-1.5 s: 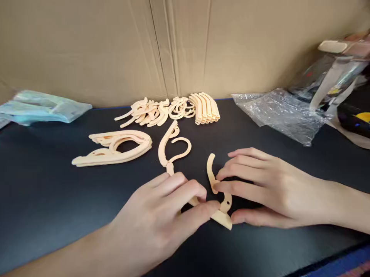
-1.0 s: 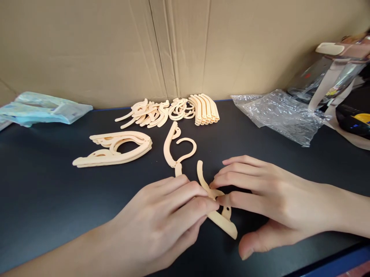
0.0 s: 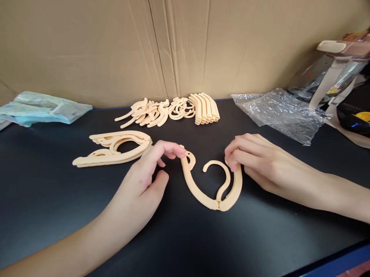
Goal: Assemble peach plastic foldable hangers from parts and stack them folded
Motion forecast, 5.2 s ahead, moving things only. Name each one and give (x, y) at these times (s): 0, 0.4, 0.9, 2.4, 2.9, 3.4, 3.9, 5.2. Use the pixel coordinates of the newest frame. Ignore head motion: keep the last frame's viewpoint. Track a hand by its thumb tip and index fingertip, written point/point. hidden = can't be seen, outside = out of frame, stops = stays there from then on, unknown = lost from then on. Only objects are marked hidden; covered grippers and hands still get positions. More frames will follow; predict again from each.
peach foldable hanger: (213, 183) (210, 181) (221, 182) (193, 204) (112, 140) (117, 143) stops
left hand: (166, 166)/(184, 157) (183, 173)/(194, 160) (198, 186)/(204, 168) (167, 219)/(195, 166) (102, 152)/(101, 100) (105, 153)/(106, 109) (107, 153)/(109, 111) (97, 159)/(100, 116)
right hand: (247, 161)/(236, 173) (234, 162)/(233, 167) (232, 168)/(227, 167) (233, 185)/(217, 170) (229, 181)/(217, 172) (230, 180)/(217, 171) (229, 180)/(217, 173) (229, 181)/(216, 175)

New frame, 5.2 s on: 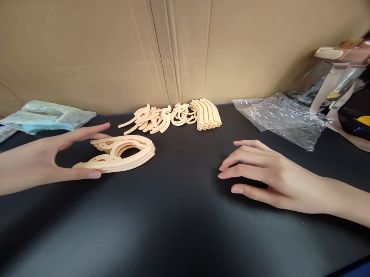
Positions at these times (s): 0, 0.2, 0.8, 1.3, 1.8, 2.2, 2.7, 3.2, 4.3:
peach hanger clip piece: hidden hidden hidden hidden hidden hidden hidden (180, 167) (182, 191)
left hand: (102, 166)/(105, 123) (103, 167)/(105, 123) (106, 166)/(106, 123) (107, 162)/(104, 121) (167, 207)/(182, 174) (169, 223)/(191, 194) (173, 225)/(189, 194) (157, 203)/(185, 190) (158, 212)/(186, 195)
right hand: (234, 189)/(221, 182) (234, 189)/(221, 182) (234, 189)/(221, 183) (233, 190)/(222, 182) (218, 172)/(211, 168) (175, 111)/(173, 111) (162, 107)/(167, 110) (171, 146)/(173, 147) (158, 110)/(159, 114)

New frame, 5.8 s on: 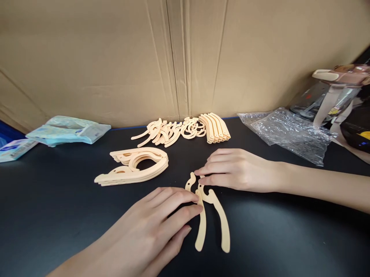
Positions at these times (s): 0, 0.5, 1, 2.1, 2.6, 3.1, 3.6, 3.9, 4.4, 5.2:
peach hanger clip piece: (217, 209) (208, 208) stops
peach hanger hook: hidden hidden hidden (188, 132) (194, 148) (205, 207) (206, 203) (210, 204) stops
peach curved hanger arm: hidden hidden hidden hidden hidden hidden hidden hidden (224, 126) (231, 124)
left hand: (188, 221)/(209, 214) (186, 221)/(206, 214) (181, 221)/(205, 217) (177, 220)/(193, 228) (176, 211)/(190, 215) (174, 198)/(185, 204) (174, 199)/(185, 204) stops
right hand: (208, 181)/(201, 182) (203, 177)/(197, 179) (201, 182)/(197, 180) (186, 135)/(191, 138) (198, 158)/(203, 159) (220, 227)/(226, 229) (223, 223)/(224, 223) (227, 154)/(224, 153) (233, 130)/(221, 127) (230, 126)/(228, 122)

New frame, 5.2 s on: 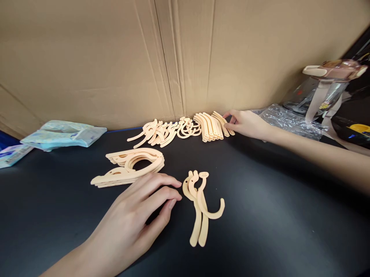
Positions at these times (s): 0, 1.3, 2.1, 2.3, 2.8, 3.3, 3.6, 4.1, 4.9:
peach hanger clip piece: (197, 211) (198, 211) (204, 237) stops
peach hanger clip piece: (203, 205) (205, 209) (215, 243) stops
peach hanger hook: (204, 201) (204, 201) (204, 201) (224, 221) (240, 233) (239, 240) (241, 192) (219, 165) (225, 163)
peach curved hanger arm: (221, 125) (249, 166) (205, 169) (203, 169) (204, 175) (197, 174) (179, 208) (175, 216) (181, 207)
peach curved hanger arm: (225, 122) (252, 162) (208, 164) stops
left hand: (169, 199)/(181, 202) (184, 209)/(200, 188) (191, 194)/(198, 185) (185, 192)/(194, 184) (184, 189)/(184, 178) (171, 177)/(168, 180) (150, 160)/(155, 166) (179, 167)/(183, 166) (192, 203)/(201, 195)
right hand: (225, 125)/(223, 120) (260, 175)/(256, 172) (221, 171)/(212, 163) (229, 192)/(217, 188) (236, 212)/(235, 211) (240, 217)/(236, 218) (252, 184)/(254, 191) (230, 167)/(219, 169) (229, 178)/(226, 181)

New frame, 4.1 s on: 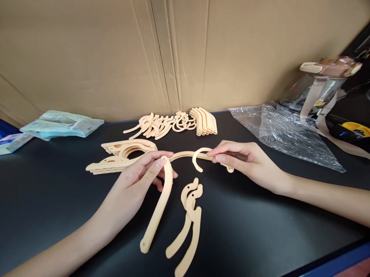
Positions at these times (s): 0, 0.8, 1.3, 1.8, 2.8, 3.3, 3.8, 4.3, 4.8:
peach hanger hook: (207, 156) (213, 154) (209, 157) (212, 158) (214, 162) stops
peach curved hanger arm: (162, 200) (167, 191) (164, 179) (173, 179) (172, 178) (173, 181) (170, 182) (167, 183) (166, 183)
left hand: (168, 155)/(173, 156) (178, 188)/(187, 182) (180, 185)/(189, 182) (184, 188)/(195, 186) (179, 188)/(194, 188) (180, 191)/(197, 191) (171, 188)/(200, 176) (169, 191)/(197, 175) (165, 193)/(196, 176)
right hand: (216, 157)/(207, 160) (215, 167)/(211, 170) (211, 167)/(206, 160) (212, 164)/(204, 129) (210, 169)/(211, 161) (209, 170)/(209, 159) (207, 171)/(206, 159) (207, 168)/(204, 157) (207, 169)/(202, 158)

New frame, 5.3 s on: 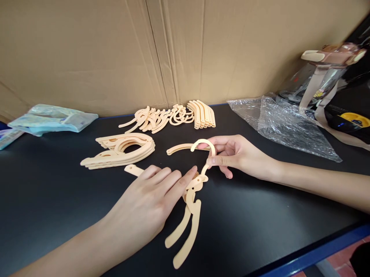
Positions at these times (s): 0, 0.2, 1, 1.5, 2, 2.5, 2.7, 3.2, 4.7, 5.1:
peach hanger hook: (209, 155) (210, 156) (212, 152) (191, 154) (190, 150) (184, 147) (185, 147) (189, 152) (193, 153) (185, 153)
peach curved hanger arm: (165, 178) (165, 178) (159, 177) (163, 184) (151, 187) (148, 187) (147, 187) (148, 186) (153, 193) (153, 189)
peach curved hanger arm: (191, 146) (191, 146) (191, 146) (193, 146) (207, 156) (209, 156) (210, 152) (219, 179) (212, 170) (213, 170)
left hand: (172, 184)/(196, 170) (172, 186)/(197, 174) (171, 183)/(191, 167) (179, 185)/(182, 167) (174, 179)/(178, 170) (174, 175)/(176, 168) (174, 174)/(176, 172) (175, 179)/(180, 176) (189, 181)/(194, 185) (191, 180)/(190, 187)
right hand: (204, 162)/(195, 151) (204, 163)/(195, 152) (207, 165)/(198, 132) (209, 152)/(201, 145) (214, 154)/(210, 157) (208, 158)/(204, 158) (213, 155)/(212, 155) (211, 194)/(209, 173) (206, 173)/(204, 169) (208, 167)/(204, 169)

